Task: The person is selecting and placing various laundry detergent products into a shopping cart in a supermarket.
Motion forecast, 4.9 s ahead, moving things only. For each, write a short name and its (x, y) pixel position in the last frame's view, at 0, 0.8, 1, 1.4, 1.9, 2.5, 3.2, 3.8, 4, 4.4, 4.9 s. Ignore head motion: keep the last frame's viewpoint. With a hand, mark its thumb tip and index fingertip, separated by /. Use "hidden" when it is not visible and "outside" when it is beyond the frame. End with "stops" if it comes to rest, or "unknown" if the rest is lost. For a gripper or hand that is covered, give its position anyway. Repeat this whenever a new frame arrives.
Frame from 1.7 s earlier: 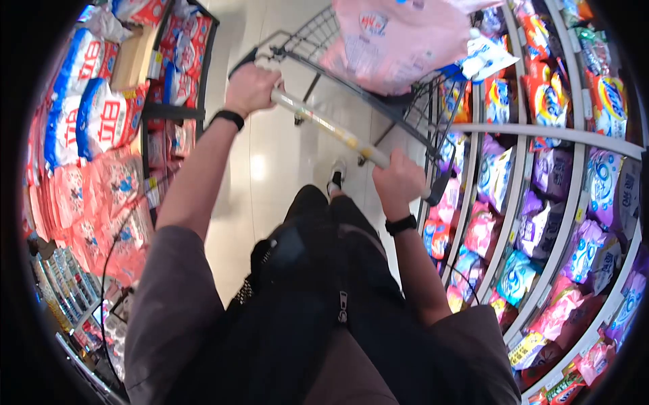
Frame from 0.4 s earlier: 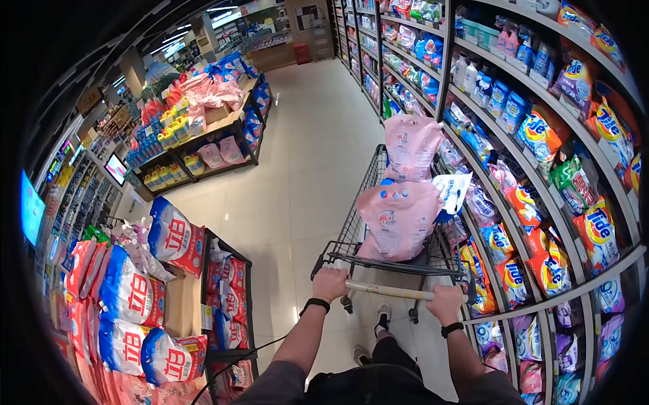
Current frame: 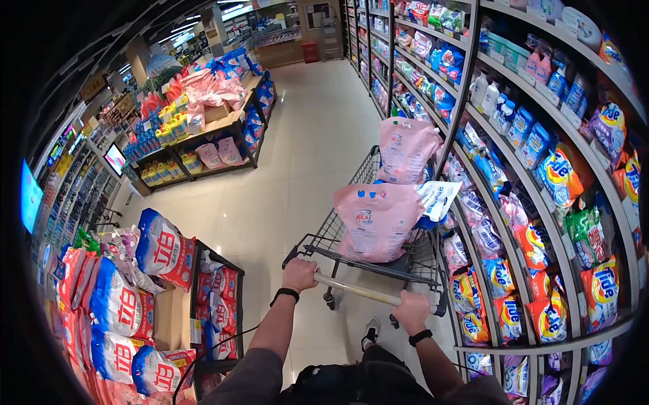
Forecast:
metal shopping cart: (380, 231) (368, 188) (365, 178) (357, 163) (338, 146) (325, 126) (318, 109) (313, 109) (311, 111) (312, 99) (312, 99)
pink detergent pouch: (375, 220) (375, 220) (375, 220) (375, 220) (375, 220) (375, 220) (375, 220) (375, 220) (375, 220) (305, 63) (319, 64)
left hand: (318, 267)/(311, 268) (326, 209)/(322, 211) (323, 192)/(319, 194) (319, 172)/(315, 172) (297, 142)/(294, 142) (293, 112)/(291, 112) (299, 96)/(297, 97) (288, 85)/(295, 86) (283, 77)/(293, 82) (290, 67)/(294, 69) (298, 66)/(300, 68)
right hand: (398, 302)/(403, 299) (403, 219)/(406, 214) (395, 198)/(398, 194) (385, 169)/(386, 165) (356, 140)/(357, 137) (341, 107)/(341, 104) (305, 90)/(306, 88) (302, 83)/(301, 83) (306, 83)/(305, 82) (298, 70)/(306, 66) (315, 63)/(319, 66)

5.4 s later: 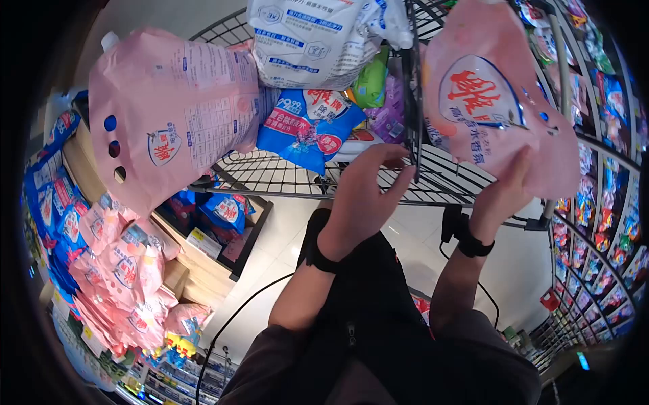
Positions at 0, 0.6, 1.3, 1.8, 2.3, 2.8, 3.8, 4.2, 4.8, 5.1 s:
pink detergent pouch: (489, 101) (494, 153) (370, 372) (251, 393) (234, 332) (210, 324) (164, 275) stops
pink detergent pouch: (172, 111) (172, 111) (172, 111) (172, 111) (172, 111) (172, 111) (172, 111) (172, 111) (185, 134) (192, 147)
left hand: (408, 168)/(401, 150) (416, 228)/(405, 213) (336, 383)/(265, 342) (251, 398)/(222, 376) (240, 340)/(230, 338) (207, 347)/(205, 349) (210, 296)/(203, 301) (192, 264)/(183, 258) (168, 207)/(150, 193) (181, 222)/(163, 204)
right hand: (526, 143)/(524, 136) (529, 207)/(544, 192) (293, 259)/(320, 203) (231, 361)/(226, 350) (220, 358)/(219, 354) (196, 344)/(196, 341) (222, 281)/(219, 275) (163, 246)/(150, 246) (198, 182)/(195, 160) (180, 209)/(168, 188)

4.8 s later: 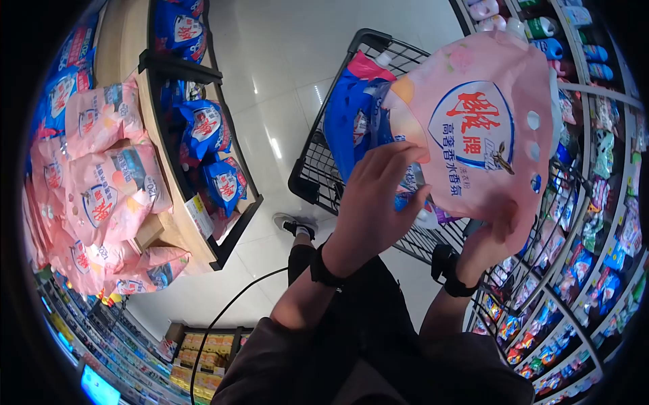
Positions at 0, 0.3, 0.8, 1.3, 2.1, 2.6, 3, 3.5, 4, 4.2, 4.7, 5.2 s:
metal shopping cart: (426, 172) (426, 172) (426, 172) (426, 172) (426, 172) (426, 172) (426, 172) (426, 172) (428, 184) (424, 173) (437, 148) (440, 108)
pink detergent pouch: (477, 132) (476, 150) (480, 271) (232, 402) (187, 301) (189, 291) (191, 281) (187, 292) (161, 310) (153, 316) (133, 283) (133, 283)
left hand: (423, 187)/(423, 149) (420, 214)/(407, 172) (383, 308)/(302, 243) (208, 387)/(162, 355) (197, 326)/(196, 327) (206, 302)/(202, 307) (203, 289)/(202, 291) (194, 296)/(202, 291) (169, 301)/(188, 297) (163, 305)/(174, 302) (164, 234)/(168, 229) (322, 56)/(308, 43)
right hand: (507, 204)/(515, 187) (497, 220)/(517, 199) (485, 384)/(523, 360) outside (153, 301)/(156, 294) (154, 288)/(145, 272) (185, 280)/(171, 254) (205, 288)/(190, 265) (341, 279)/(343, 265) (363, 259)/(355, 240) (348, 213)/(351, 203) (341, 94)/(345, 86)

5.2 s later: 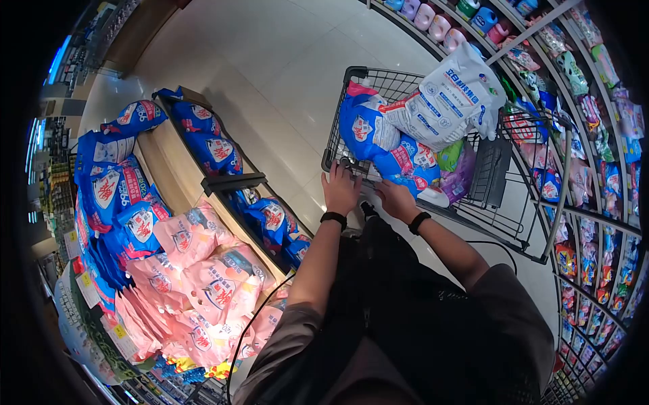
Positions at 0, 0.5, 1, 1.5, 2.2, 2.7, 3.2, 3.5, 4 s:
metal shopping cart: (436, 157) (410, 134) (377, 115) (356, 107) (315, 55) (295, 39) (263, 33) (253, 35) (254, 43)
blue detergent pouch: (365, 124) (365, 124) (365, 124) (275, 85) (232, 58) (219, 44) (198, 40) (189, 37) (168, 26)
left hand: (361, 175)/(350, 168) (317, 146)/(308, 141) (275, 140)/(272, 129) (257, 124)/(252, 112) (233, 97)/(235, 91) (221, 79)/(221, 75) (192, 69)/(192, 69) (180, 66)/(184, 67) (149, 45)/(155, 46)
right hand: (378, 191)/(378, 185) (327, 159)/(332, 155) (283, 140)/(293, 136) (277, 98)/(284, 103) (223, 34)/(225, 40) (212, 23)/(214, 26) (193, 23)/(195, 27) (182, 23)/(184, 26) (166, 17)/(174, 15)

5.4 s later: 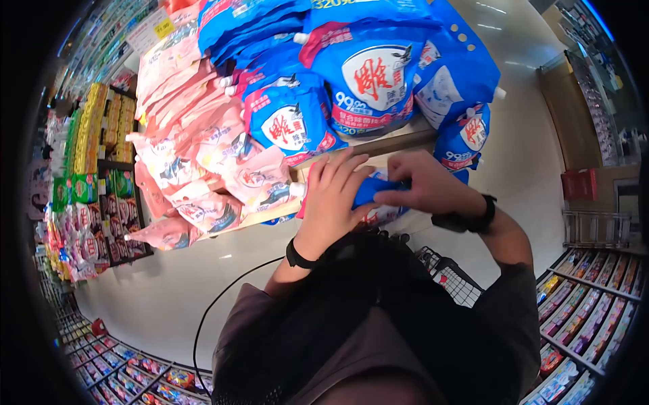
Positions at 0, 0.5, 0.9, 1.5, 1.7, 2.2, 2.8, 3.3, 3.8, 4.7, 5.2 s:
blue detergent pouch: (370, 197) (334, 179) (339, 159) (358, 132) (364, 128) (363, 130) (331, 158) stops
white and blue detergent bag: (461, 300) (461, 300) (461, 300) (461, 300) (461, 300) (461, 300) (461, 300) (467, 306) (461, 311) (434, 325) (423, 322)
left hand: (372, 200)/(371, 167) (322, 157)/(309, 140) (345, 137)/(340, 129) (390, 113)/(372, 112) (399, 113)/(379, 112) (396, 121)/(385, 108) (494, 349)/(505, 343) (489, 334)/(506, 322) (478, 342)/(494, 327) (469, 358)/(479, 350) (459, 347)/(472, 345)
right hand: (381, 199)/(397, 189) (324, 143)/(329, 135) (421, 155)/(423, 145) (429, 248)/(430, 248) (424, 253)/(426, 250) (449, 292)/(452, 288) (475, 356)/(479, 357) (492, 347)/(492, 338) (483, 348)/(486, 344) (454, 352)/(455, 348) (456, 343)/(451, 344)

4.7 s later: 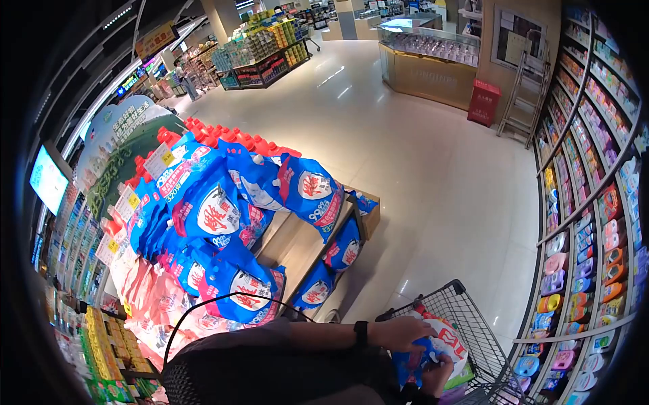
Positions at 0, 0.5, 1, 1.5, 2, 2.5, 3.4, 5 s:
white and blue detergent bag: (434, 349) (430, 354) (423, 352) (390, 285) (323, 222) (268, 234) (282, 192) (382, 193)
left hand: (421, 349)/(433, 334) (417, 348)/(436, 335) (428, 328)/(440, 315) (375, 320)/(408, 280) (302, 240)/(304, 219) (259, 229)/(258, 214) (271, 196)/(266, 182) (426, 222)/(426, 212)
right hand: (437, 355)/(439, 351) (466, 343)/(463, 348) (467, 312)/(458, 318) (420, 274)/(417, 283) (313, 233)/(320, 226) (254, 219)/(264, 218) (292, 196)/(285, 184) outside

